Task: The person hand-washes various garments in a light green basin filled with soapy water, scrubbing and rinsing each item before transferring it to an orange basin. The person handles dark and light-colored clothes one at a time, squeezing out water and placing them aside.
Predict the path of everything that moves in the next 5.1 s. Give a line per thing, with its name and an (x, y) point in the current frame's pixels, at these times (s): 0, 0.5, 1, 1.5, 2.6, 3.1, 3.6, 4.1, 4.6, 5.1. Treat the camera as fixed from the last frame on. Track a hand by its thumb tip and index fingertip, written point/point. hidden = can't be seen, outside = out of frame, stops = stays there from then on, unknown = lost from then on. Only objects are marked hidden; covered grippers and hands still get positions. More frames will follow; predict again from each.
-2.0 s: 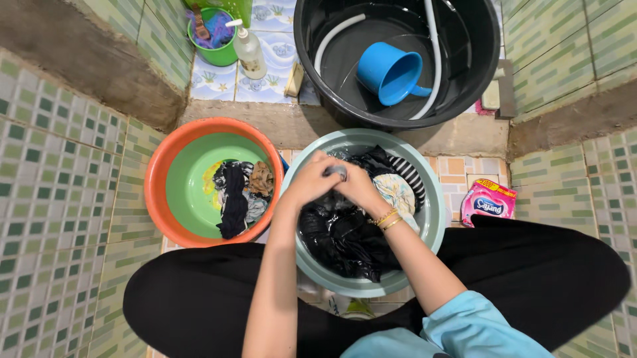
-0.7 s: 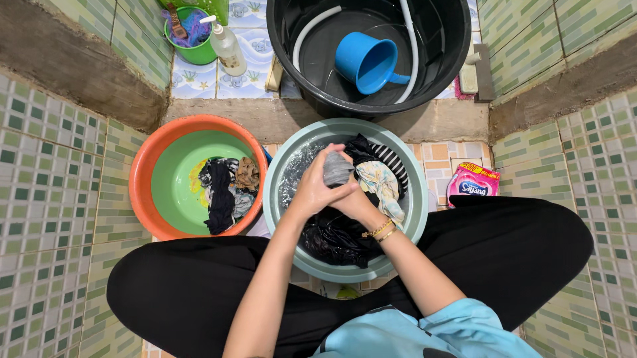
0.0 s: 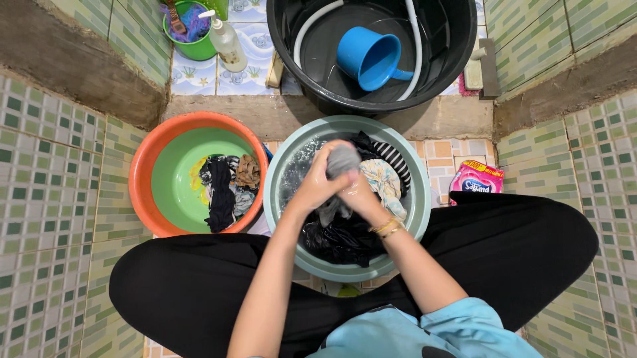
gray garment: (340, 169) (362, 158) (355, 155) (327, 137) (315, 154) (205, 165) (209, 185) stops
cream patterned garment: (383, 185) (383, 185) (383, 185) (383, 185) (383, 185) (383, 185) (377, 180) (363, 178) (352, 160) (317, 183)
left hand: (357, 178)/(340, 151) (362, 194)/(358, 178) (355, 187)/(353, 178) (347, 156)/(341, 153) (334, 173)/(312, 155) (242, 183)/(214, 167) (328, 174)/(326, 170) (342, 179)/(344, 169) (342, 178)/(337, 149) (306, 181)/(293, 170)
right hand: (331, 179)/(330, 167) (337, 158)/(343, 160) (355, 155)/(344, 157) (341, 170)/(317, 177) (344, 157)/(328, 164) (282, 179)/(271, 189) (356, 169)/(359, 163) (365, 177)/(374, 171) (360, 162)/(358, 148) (333, 170)/(342, 167)

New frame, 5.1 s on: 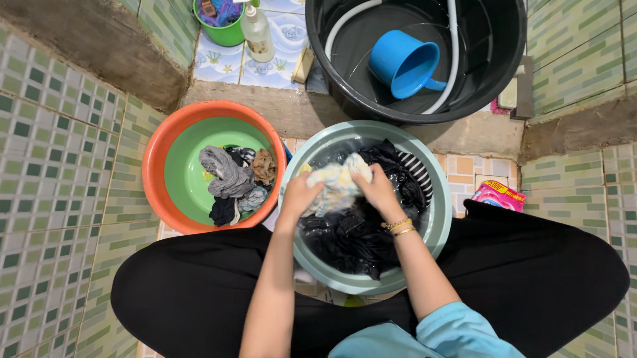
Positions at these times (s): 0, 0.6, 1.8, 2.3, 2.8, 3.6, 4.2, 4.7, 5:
cream patterned garment: (334, 185) (349, 185) (352, 196) (354, 174) (356, 202) (352, 190) (341, 186) (362, 196) (359, 193)
left hand: (324, 183)/(312, 169) (340, 184)/(336, 166) (328, 180)/(324, 168) (317, 155)/(323, 149) (335, 193)/(335, 182) (321, 170)/(315, 163) (314, 168)/(322, 176) (318, 186)/(303, 170) (305, 165)/(314, 166)
right hand: (353, 175)/(363, 172) (369, 171)/(380, 167) (354, 211)/(350, 189) (390, 177)/(389, 168) (350, 195)/(346, 186) (372, 178)/(383, 183) (351, 160)/(354, 159) (322, 182)/(319, 171) (305, 179)/(315, 173)

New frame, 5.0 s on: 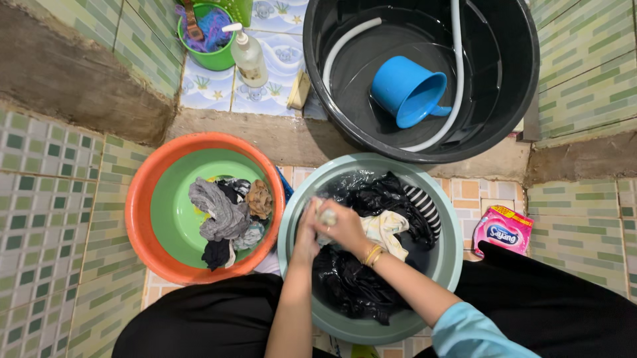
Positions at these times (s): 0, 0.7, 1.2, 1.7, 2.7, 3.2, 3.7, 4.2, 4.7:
cream patterned garment: (370, 231) (374, 221) (367, 222) (369, 238) (336, 234) (334, 232) (339, 234) (330, 228) (339, 223)
left hand: (312, 201)/(320, 199) (322, 208)/(310, 199) (321, 205)/(333, 205) (341, 231)/(342, 213) (324, 226)/(316, 212) (314, 205)/(325, 202) (320, 209)/(304, 209) (314, 202)/(323, 204) (321, 207)/(316, 186)
right hand: (314, 223)/(324, 215) (330, 213)/(325, 203) (320, 213)/(324, 209) (337, 218)/(348, 216) (324, 214)/(328, 199) (317, 215)/(314, 211) (336, 220)/(329, 203) (315, 230)/(319, 224) (347, 206)/(355, 192)

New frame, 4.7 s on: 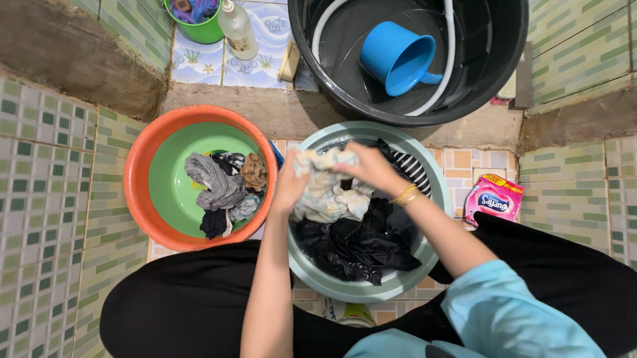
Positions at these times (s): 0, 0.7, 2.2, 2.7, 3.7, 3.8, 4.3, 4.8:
cream patterned garment: (328, 187) (337, 216) (329, 185) (338, 187) (329, 192) (325, 189) (334, 204) (329, 200)
left hand: (311, 172)/(305, 152) (315, 198)/(323, 189) (316, 187)/(313, 183) (300, 174)/(309, 170) (328, 192)/(320, 181) (322, 178)/(311, 173) (319, 185)/(305, 173) (314, 170)/(323, 173)
right hand: (335, 169)/(344, 156) (348, 213)/(352, 194) (338, 163)/(332, 150) (310, 175)/(309, 159) (341, 185)/(343, 172) (342, 169)/(346, 158) (326, 177)/(323, 173) (313, 167)/(317, 172)

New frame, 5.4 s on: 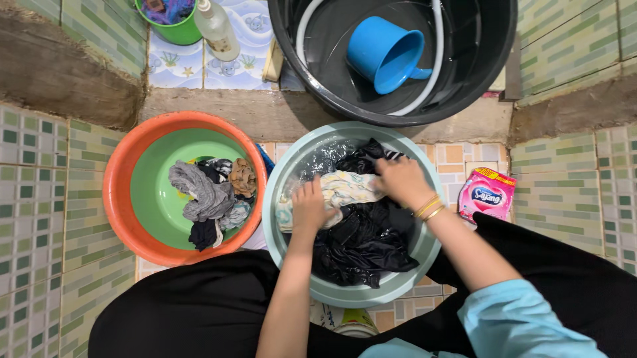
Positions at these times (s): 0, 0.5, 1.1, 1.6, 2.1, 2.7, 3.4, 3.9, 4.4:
cream patterned garment: (340, 193) (330, 191) (321, 199) (324, 188) (367, 187) (383, 203) (409, 177) (408, 170) (391, 169)
left hand: (337, 212)/(317, 176) (322, 196)/(325, 178) (316, 212)/(305, 183) (323, 202)/(306, 165) (368, 206)/(360, 184) (405, 213)/(417, 201) (397, 238)/(389, 186) (389, 223)/(384, 190) (395, 220)/(388, 182)
right hand: (370, 183)/(382, 167) (340, 196)/(343, 182) (323, 198)/(319, 182) (322, 190)/(316, 170) (369, 227)/(382, 170) (360, 219)/(374, 192) (388, 204)/(390, 190) (389, 189)/(386, 178) (359, 235)/(352, 218)

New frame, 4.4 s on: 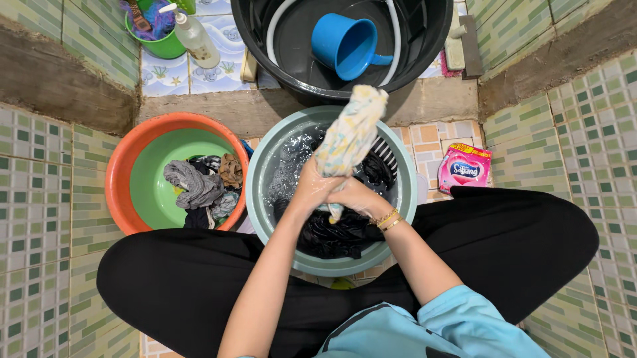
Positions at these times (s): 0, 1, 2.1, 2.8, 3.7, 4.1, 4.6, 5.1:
cream patterned garment: (348, 139) (245, 163) (208, 191) stops
small black garment: hidden hidden (330, 167) (285, 162) (311, 175) (300, 166) (287, 171) (284, 174)
left hand: (348, 177)/(340, 145) (237, 185)/(205, 166) (316, 176)/(320, 176) (255, 152)/(264, 148) (306, 191)/(290, 164) (279, 147)/(276, 153) (278, 163)/(269, 163) (273, 170)/(284, 168)
right hand: (323, 198)/(318, 186) (274, 194)/(272, 185) (334, 160)/(344, 162) (322, 191)/(325, 178) (329, 161)/(330, 161) (327, 179)/(334, 171) (293, 165)/(291, 146) (282, 163)/(280, 151)

